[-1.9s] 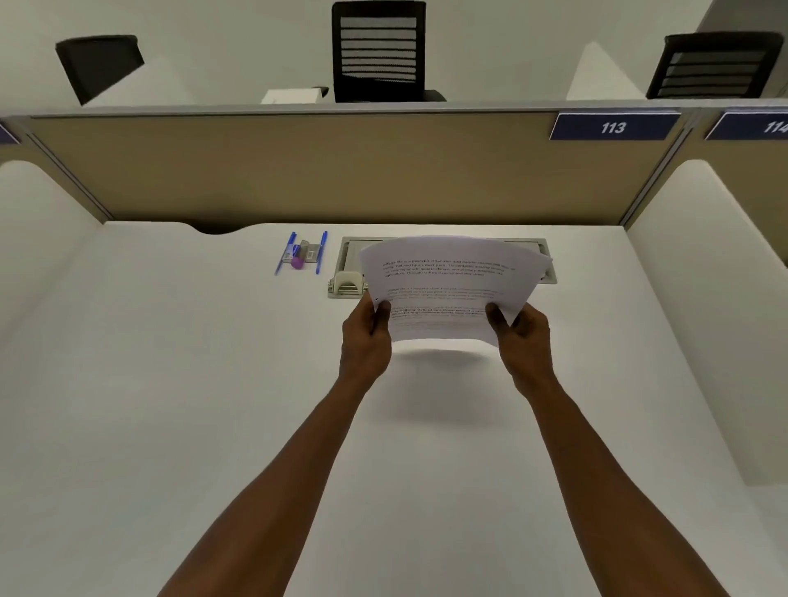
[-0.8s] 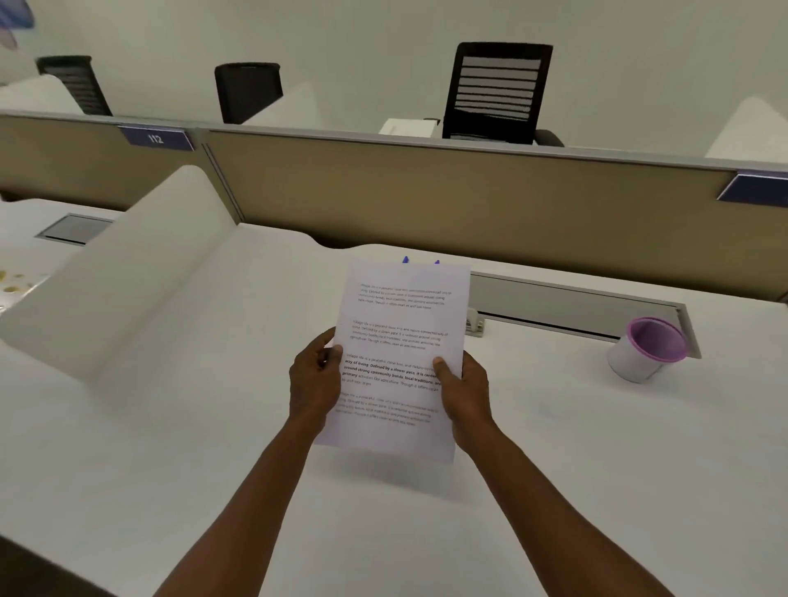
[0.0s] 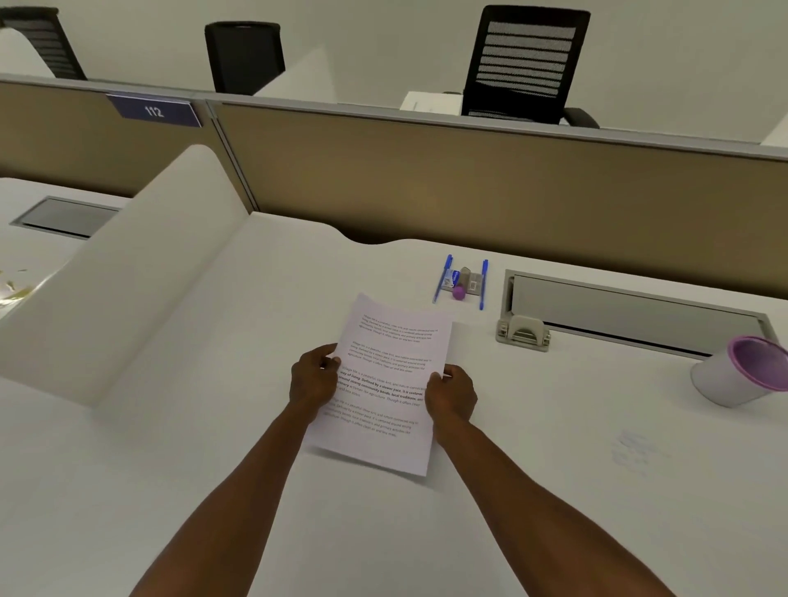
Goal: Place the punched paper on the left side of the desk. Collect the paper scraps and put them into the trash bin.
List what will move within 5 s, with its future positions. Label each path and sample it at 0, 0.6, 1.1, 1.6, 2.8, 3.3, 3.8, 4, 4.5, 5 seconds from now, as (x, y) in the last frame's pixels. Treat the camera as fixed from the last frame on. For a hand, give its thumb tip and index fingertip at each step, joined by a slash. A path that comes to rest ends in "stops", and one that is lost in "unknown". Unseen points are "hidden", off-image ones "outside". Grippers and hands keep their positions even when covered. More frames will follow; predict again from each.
left hand: (335, 357)/(338, 345) (325, 362)/(327, 346) (323, 362)/(329, 351) (324, 363)/(329, 355) (414, 383)/(401, 355) (602, 476)/(585, 425) (624, 468)/(603, 425) (610, 459)/(595, 419) (633, 477)/(628, 441) (628, 474)/(620, 440)
right hand: (439, 375)/(437, 371) (443, 380)/(439, 376) (442, 381)/(437, 379) (444, 382)/(437, 381) (484, 403)/(501, 386) (649, 480)/(669, 446) (702, 459)/(686, 440) (674, 439)/(653, 405) (667, 472)/(643, 435) (668, 478)/(646, 447)

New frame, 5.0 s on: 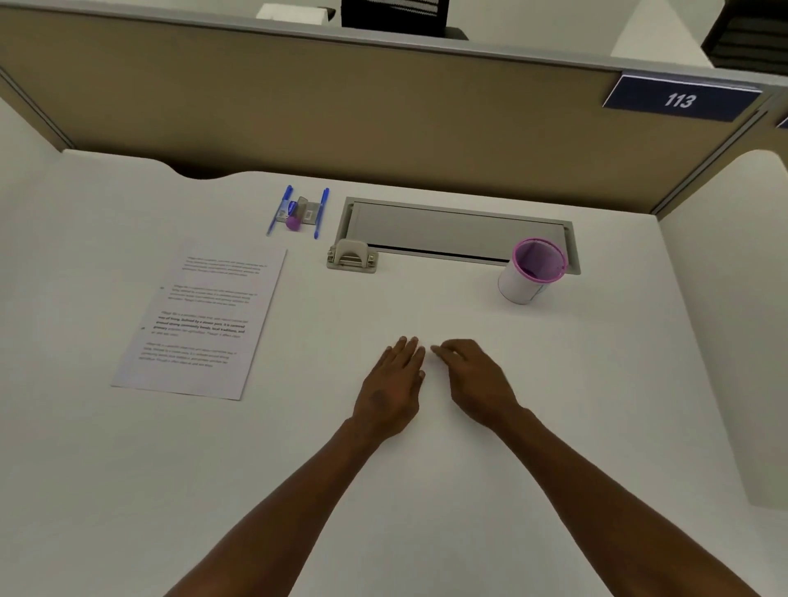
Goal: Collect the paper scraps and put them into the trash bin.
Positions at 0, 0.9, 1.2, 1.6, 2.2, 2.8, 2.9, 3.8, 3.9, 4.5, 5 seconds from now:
small white paper scraps: (432, 361) (434, 362) (433, 359) (435, 359) (437, 358) (440, 358) (454, 343) hidden hidden (531, 253) hidden
left hand: (418, 370)/(419, 342) (398, 375)/(398, 345) (420, 373)/(417, 351) (424, 371)/(414, 346) (421, 356)/(427, 362) (420, 365)/(430, 361) (434, 349)/(445, 347) (535, 253)/(532, 252) (534, 252)/(533, 251) (525, 252)/(527, 252) (421, 291)/(423, 285)
right hand: (454, 368)/(440, 346) (478, 367)/(471, 346) (451, 372)/(441, 352) (451, 365)/(445, 345) (434, 359)/(430, 364) (448, 362)/(441, 361) (459, 347)/(454, 347) (540, 255)/(541, 251) (544, 257)/(543, 254) (537, 252)/(547, 252) (512, 314)/(516, 309)

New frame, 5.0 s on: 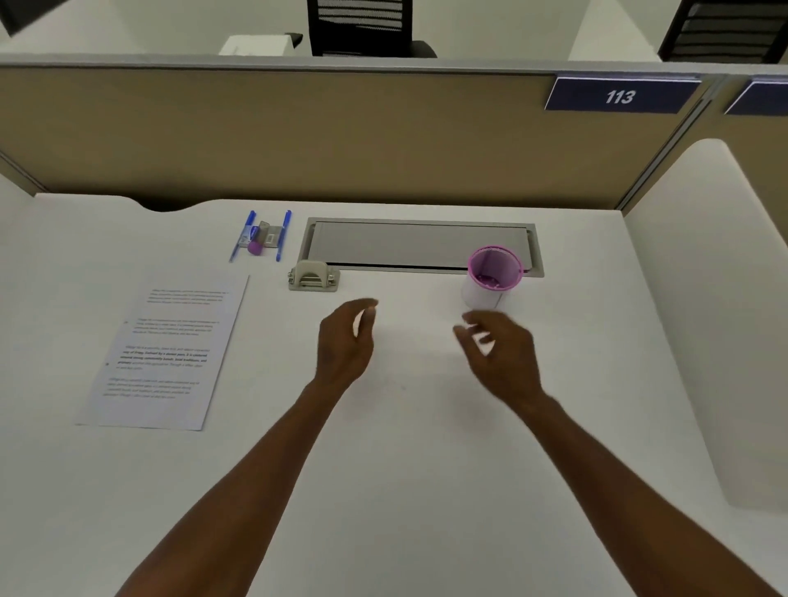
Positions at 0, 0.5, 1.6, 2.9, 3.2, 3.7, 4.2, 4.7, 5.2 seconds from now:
left hand: (370, 308)/(375, 302) (381, 391)/(367, 356) (352, 428)/(336, 384) (350, 417)/(324, 380) (393, 423)/(373, 382) (366, 399)/(348, 360) (367, 418)/(347, 377) (371, 428)/(354, 383) (353, 428)/(337, 388)
right hand: (460, 326)/(466, 320) (392, 403)/(399, 366) (420, 388)/(424, 359) (387, 393)/(379, 362) (417, 408)/(429, 374) (381, 392)/(385, 358) (400, 425)/(441, 388) (384, 418)/(428, 380) (369, 413)/(382, 365)

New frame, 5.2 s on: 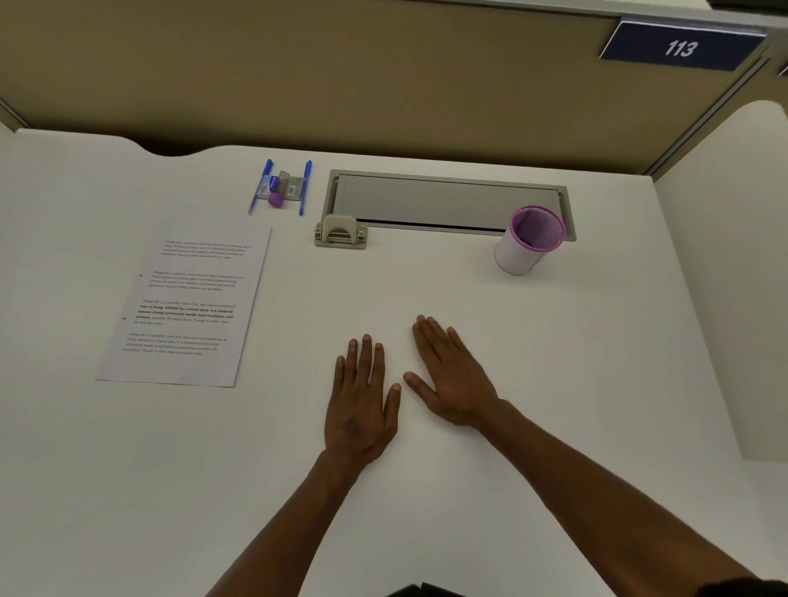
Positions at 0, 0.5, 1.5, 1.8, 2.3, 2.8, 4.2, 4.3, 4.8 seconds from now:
right hand: (409, 371)/(420, 324) (421, 377)/(445, 338) (443, 364)/(432, 348) (441, 371)/(439, 353) (431, 369)/(418, 350) (430, 358)/(421, 359) (549, 214)/(535, 215) stops

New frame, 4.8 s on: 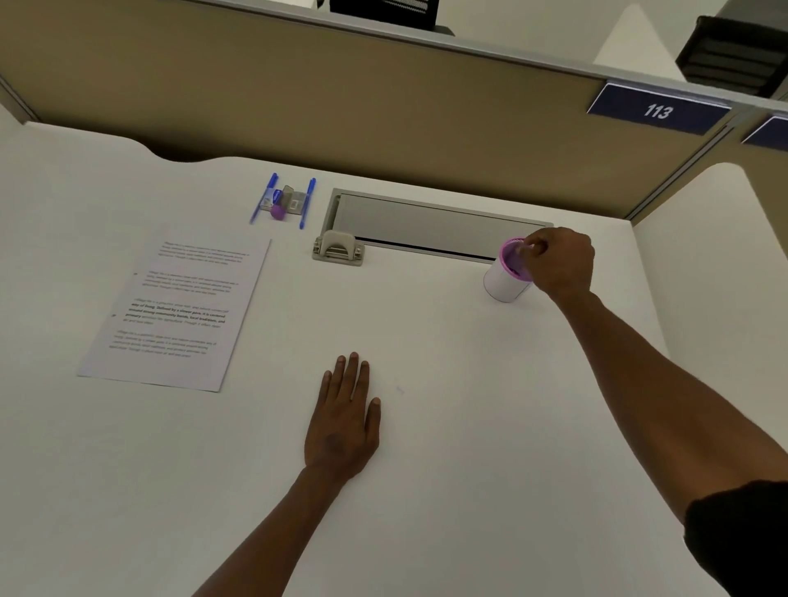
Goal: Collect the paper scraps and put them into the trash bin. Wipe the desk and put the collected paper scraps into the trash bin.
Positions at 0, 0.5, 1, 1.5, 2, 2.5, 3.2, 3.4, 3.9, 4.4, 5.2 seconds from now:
left hand: (371, 401)/(360, 363) (371, 400)/(360, 362) (341, 421)/(322, 382) (327, 444)/(308, 403) (327, 444)/(310, 403) (314, 446)/(302, 405) (304, 359)/(283, 326) (321, 371)/(290, 335) (343, 466)/(336, 424) (336, 485)/(321, 456) outside
right hand: (533, 246)/(528, 243) (467, 344)/(468, 333) (393, 376)/(410, 334) (442, 345)/(471, 308) (376, 430)/(398, 373) (382, 395)/(412, 349) (326, 484)/(327, 420) (433, 391)/(466, 354) (374, 482)/(393, 426) (348, 501)/(348, 443) (379, 459)/(387, 415)

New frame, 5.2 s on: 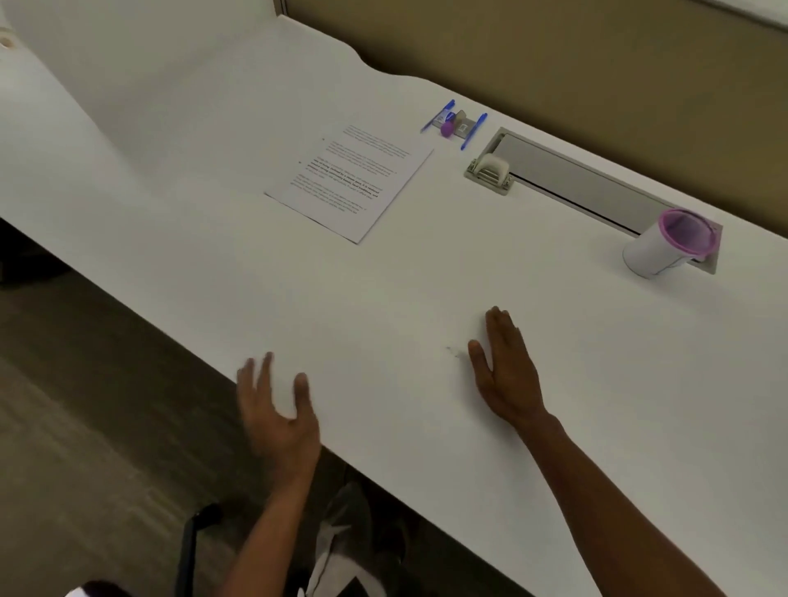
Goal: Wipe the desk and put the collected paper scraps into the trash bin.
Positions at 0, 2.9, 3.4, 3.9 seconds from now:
small white paper scraps: (454, 351) hidden hidden (363, 456)
left hand: (301, 375)/(270, 355) (276, 504)/(307, 424) (23, 530)/(63, 459) (289, 490)/(307, 435)
right hand: (475, 344)/(492, 315) (403, 408)/(406, 366) unknown

